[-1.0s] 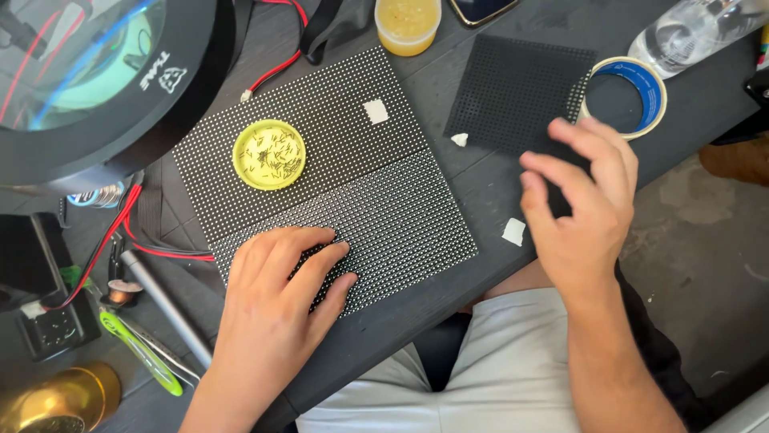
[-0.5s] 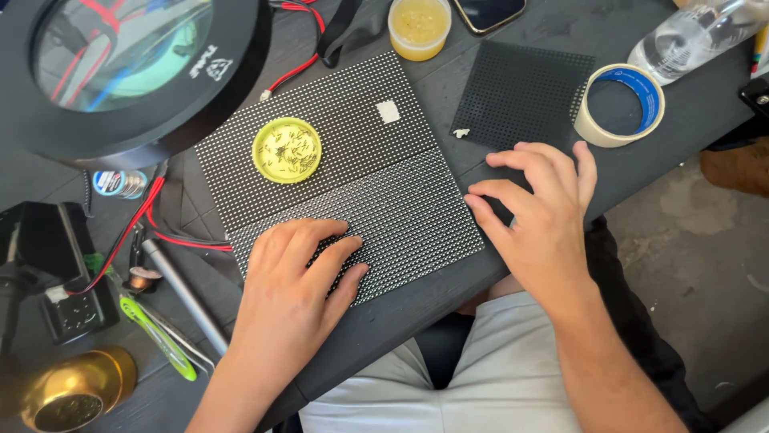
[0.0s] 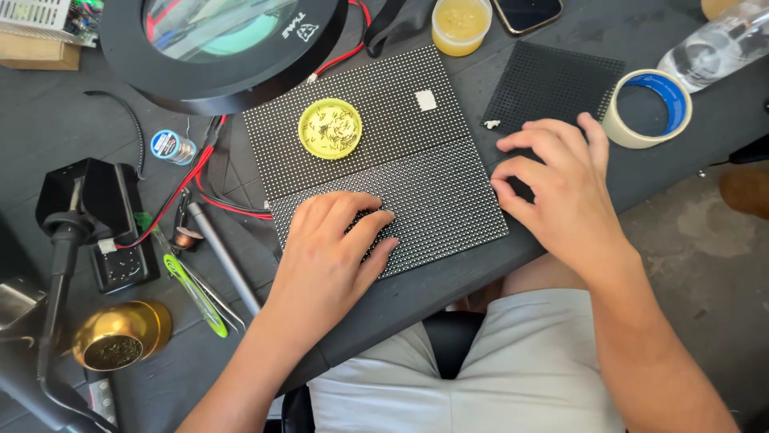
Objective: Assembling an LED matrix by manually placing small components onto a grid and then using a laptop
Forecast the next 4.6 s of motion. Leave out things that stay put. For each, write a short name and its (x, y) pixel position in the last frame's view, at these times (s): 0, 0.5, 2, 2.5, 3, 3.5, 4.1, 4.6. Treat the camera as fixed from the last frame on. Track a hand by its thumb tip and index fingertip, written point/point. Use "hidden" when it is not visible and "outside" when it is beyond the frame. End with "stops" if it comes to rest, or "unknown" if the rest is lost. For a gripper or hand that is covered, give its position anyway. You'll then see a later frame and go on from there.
left hand: (396, 241)/(389, 219) (392, 247)/(388, 221) (350, 230)/(343, 222) (326, 211)/(325, 196) (341, 209)/(341, 198) (349, 212)/(344, 195) (414, 284)/(394, 207) (430, 329)/(424, 278)
right hand: (497, 181)/(500, 188) (515, 168)/(524, 173) (323, 132)/(341, 130) (436, 261)/(437, 198) (420, 328)/(425, 262) (404, 350)/(405, 298) (425, 416)/(425, 388) outside

